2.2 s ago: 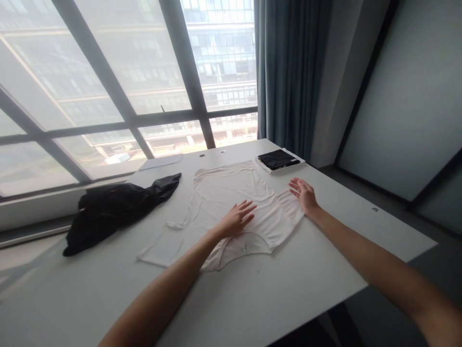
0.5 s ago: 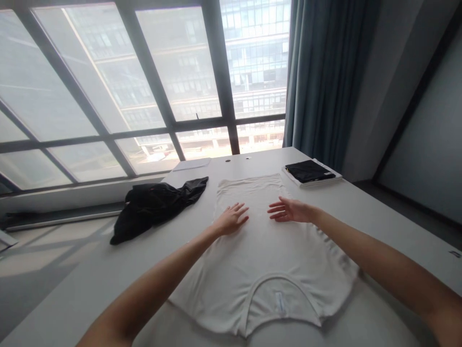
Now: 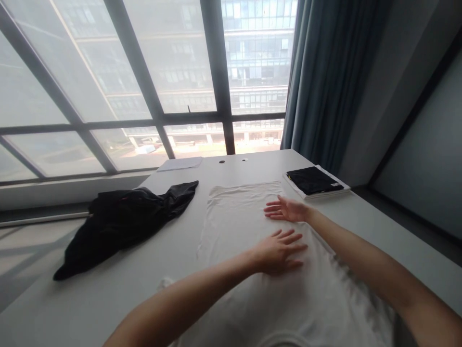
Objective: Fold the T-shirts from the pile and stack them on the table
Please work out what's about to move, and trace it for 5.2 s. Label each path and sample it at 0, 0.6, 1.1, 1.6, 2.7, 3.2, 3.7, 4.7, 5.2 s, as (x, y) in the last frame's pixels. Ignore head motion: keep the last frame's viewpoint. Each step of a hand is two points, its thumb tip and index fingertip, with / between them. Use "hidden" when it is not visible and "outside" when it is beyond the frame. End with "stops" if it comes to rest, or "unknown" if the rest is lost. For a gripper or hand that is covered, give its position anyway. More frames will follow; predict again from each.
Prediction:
white T-shirt: (256, 255) (253, 225) (253, 227) (253, 238) (250, 243) (251, 245) (253, 238) stops
left hand: (302, 266)/(307, 248) (306, 272)/(311, 252) (307, 274)/(312, 252) (223, 184)/(228, 185) (211, 187)/(213, 188) (213, 190)/(211, 189) (245, 199)/(244, 191) (235, 189)/(231, 184) (234, 193)/(231, 189)
right hand: (279, 194)/(270, 201) (280, 178)/(272, 179) (282, 175)/(277, 173) (273, 180)/(265, 182) (274, 180)/(266, 182) (275, 179)/(267, 181) (249, 199)/(249, 190) (264, 186)/(267, 179) (257, 193)/(261, 187)

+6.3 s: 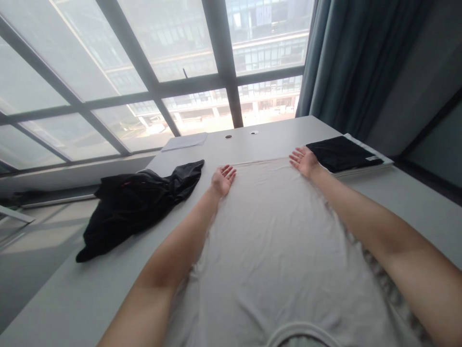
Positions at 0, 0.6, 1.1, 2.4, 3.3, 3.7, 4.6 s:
white T-shirt: (274, 241) (287, 270) (285, 287) (276, 266) (277, 273) (275, 272) (287, 291)
left hand: (224, 168)/(233, 164) (229, 220)/(239, 225) (246, 286)/(250, 255) unknown
right hand: (301, 147)/(289, 149) (350, 174)/(325, 181) (313, 254)/(304, 231) (289, 225)/(290, 206) (300, 230)/(298, 212) stops

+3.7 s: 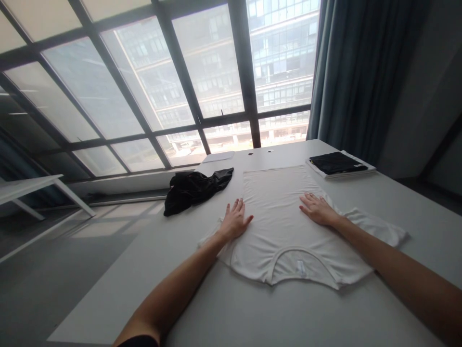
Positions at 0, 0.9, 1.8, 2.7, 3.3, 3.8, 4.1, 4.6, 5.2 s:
white T-shirt: (282, 218) (286, 214) (284, 215) (288, 218) (284, 210) (286, 206) (289, 207) (290, 212) (291, 211)
left hand: (254, 215)/(248, 203) (283, 248)/(289, 229) (285, 268)/(298, 243) (202, 246)/(200, 250) (203, 243)/(201, 242) (236, 231)/(241, 227) (259, 235)/(265, 234) (263, 236)/(268, 235) (256, 263)/(258, 263)
right hand: (301, 206)/(300, 197) (301, 206)/(300, 197) (303, 206)/(302, 198) (225, 221)/(220, 219) (224, 222)/(219, 225) (241, 212)/(239, 215) (250, 214)/(247, 221) (252, 214)/(249, 219) (249, 215)/(244, 210)

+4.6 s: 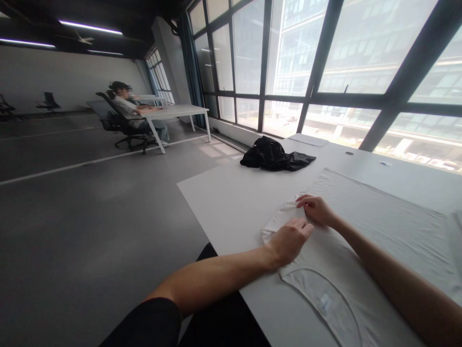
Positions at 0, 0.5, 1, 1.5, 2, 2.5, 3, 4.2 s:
white T-shirt: (357, 243) (361, 243) (365, 244) (363, 245) (354, 235) (353, 233) (354, 235) (351, 231)
left hand: (302, 234)/(308, 238) (280, 246)/(282, 248) (276, 251)/(282, 251) (282, 198)/(288, 200) (285, 203)/(286, 205) (288, 205)/(287, 206) (288, 205)/(287, 205) (287, 246)/(293, 221)
right hand: (305, 208)/(298, 210) (300, 206)/(299, 200) (305, 209)/(300, 203) (299, 205)/(295, 201) (299, 202)/(298, 204) (300, 210)/(301, 194) (302, 219)/(308, 199) (290, 217)/(285, 202)

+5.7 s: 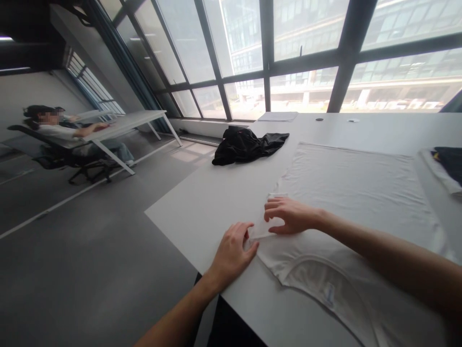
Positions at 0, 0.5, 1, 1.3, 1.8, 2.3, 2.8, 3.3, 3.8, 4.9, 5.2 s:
left hand: (255, 242)/(257, 228) (254, 243)/(257, 228) (276, 264)/(278, 230) (275, 268)/(278, 234) (280, 213)/(284, 197) (287, 211)/(289, 193) (288, 211)/(284, 191) (284, 202)/(284, 188) (287, 208)/(285, 194) (262, 195)/(272, 191) (262, 195)/(270, 193)
right hand: (271, 229)/(269, 225) (277, 235)/(277, 238) (270, 209)/(260, 196) (269, 206)/(265, 189) (288, 180)/(280, 169) (284, 188)/(275, 184) (282, 187)/(278, 186) (284, 180)/(279, 180) (286, 186)/(282, 186) (279, 193)/(279, 194) (279, 193)/(278, 194)

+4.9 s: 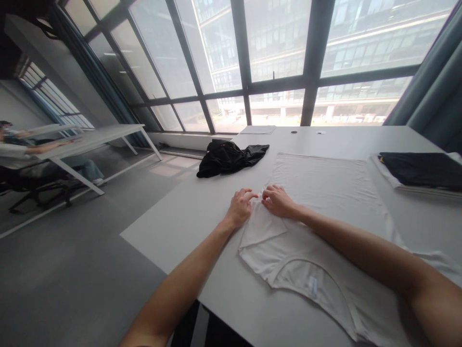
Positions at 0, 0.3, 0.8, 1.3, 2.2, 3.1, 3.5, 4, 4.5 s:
white T-shirt: (321, 220) (322, 220) (322, 220) (321, 219) (320, 222) (306, 217) (313, 218) (314, 218) (309, 217)
left hand: (248, 203)/(257, 199) (247, 204)/(256, 201) (259, 205)/(266, 197) (277, 220)/(276, 202) (279, 224)/(280, 206) (345, 238)/(355, 224) (455, 249)/(441, 251) (409, 244)/(419, 228) (388, 244)/(387, 228)
right hand: (264, 201)/(264, 201) (264, 200)/(262, 201) (270, 189)/(265, 189) (276, 180)/(269, 179) (391, 209)/(379, 206) outside outside (448, 275)/(441, 266) (428, 329)/(433, 310)

